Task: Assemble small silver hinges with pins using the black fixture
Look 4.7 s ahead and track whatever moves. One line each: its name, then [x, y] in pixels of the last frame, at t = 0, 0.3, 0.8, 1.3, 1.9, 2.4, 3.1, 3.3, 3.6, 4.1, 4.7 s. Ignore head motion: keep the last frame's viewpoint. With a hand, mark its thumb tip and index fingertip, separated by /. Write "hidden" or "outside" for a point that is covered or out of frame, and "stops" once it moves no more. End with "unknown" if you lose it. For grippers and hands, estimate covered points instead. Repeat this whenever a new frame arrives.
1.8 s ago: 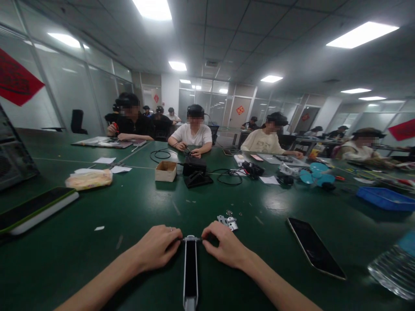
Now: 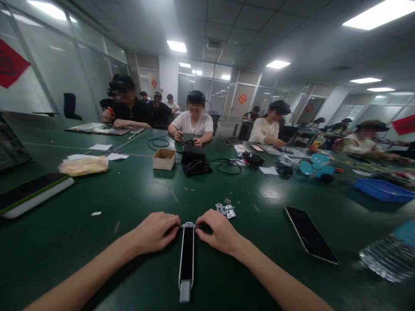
right hand: [198, 231]/[196, 227] [198, 231]/[196, 227] [198, 231]/[197, 227] [199, 230]/[197, 228] [224, 204]/[220, 201] [233, 204]/[225, 201] [233, 203]/[229, 201] [236, 203]/[230, 204] [234, 207]/[229, 207] [236, 209]/[233, 209] [234, 199]/[230, 181]

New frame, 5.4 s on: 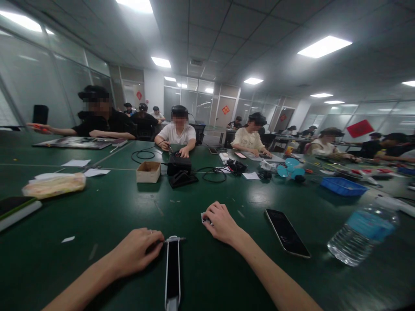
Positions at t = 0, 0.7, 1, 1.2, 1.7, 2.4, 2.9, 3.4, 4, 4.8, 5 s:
small silver hinge plate: [215, 221] [215, 221] [215, 221] [215, 221] [215, 221] [215, 221] [218, 228] stops
right hand: [204, 223]/[203, 220] [205, 219]/[203, 217] [202, 220]/[197, 219] [200, 224]/[196, 223] [213, 209]/[212, 209] [219, 206]/[219, 209] [217, 221]/[219, 220] [216, 213]/[215, 215] [215, 210]/[216, 212] [190, 240]/[186, 238] [189, 240]/[184, 238]

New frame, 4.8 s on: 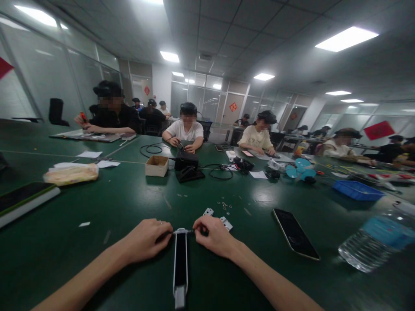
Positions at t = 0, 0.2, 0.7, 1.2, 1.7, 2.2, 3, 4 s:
right hand: [197, 234]/[193, 231] [196, 233]/[191, 231] [193, 235]/[190, 231] [192, 236]/[189, 232] [197, 232]/[194, 222] [231, 206]/[228, 205] [233, 207]/[230, 206] [225, 207]/[225, 210]

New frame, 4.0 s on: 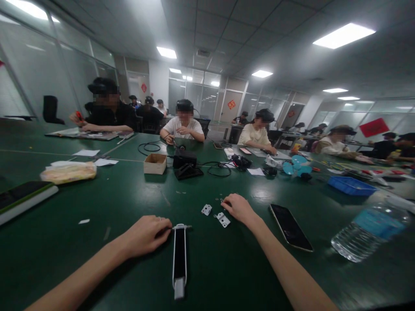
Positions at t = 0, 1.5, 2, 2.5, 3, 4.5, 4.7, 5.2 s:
right hand: [223, 203]/[223, 205] [205, 213]/[205, 215] [195, 225]/[194, 228] [194, 225]/[194, 228] [193, 228]/[193, 230] [191, 231]/[190, 227] stops

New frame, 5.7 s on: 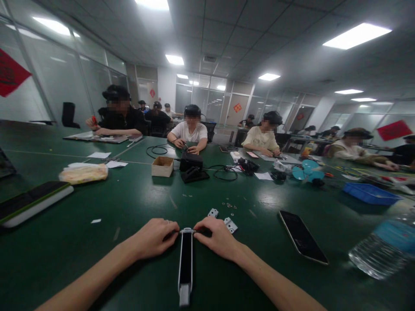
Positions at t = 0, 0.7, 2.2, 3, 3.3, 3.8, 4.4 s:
left hand: [176, 234]/[178, 237] [177, 234]/[179, 236] [181, 231]/[183, 224] [185, 231]/[186, 233] [173, 223]/[178, 223] [173, 236]/[178, 235] [179, 236]/[182, 235]
right hand: [195, 235]/[193, 232] [235, 203]/[232, 201] [201, 224]/[196, 225] [191, 235]/[189, 232] [199, 226]/[199, 228] [200, 234]/[200, 237] [199, 233]/[199, 236]

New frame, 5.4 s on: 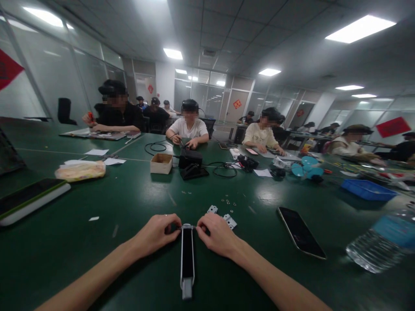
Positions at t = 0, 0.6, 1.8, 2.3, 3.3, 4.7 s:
right hand: [198, 229]/[199, 232] [214, 209]/[215, 211] [227, 198]/[227, 200] [229, 200]/[228, 203] [229, 200]/[228, 200] [208, 211]/[202, 206]

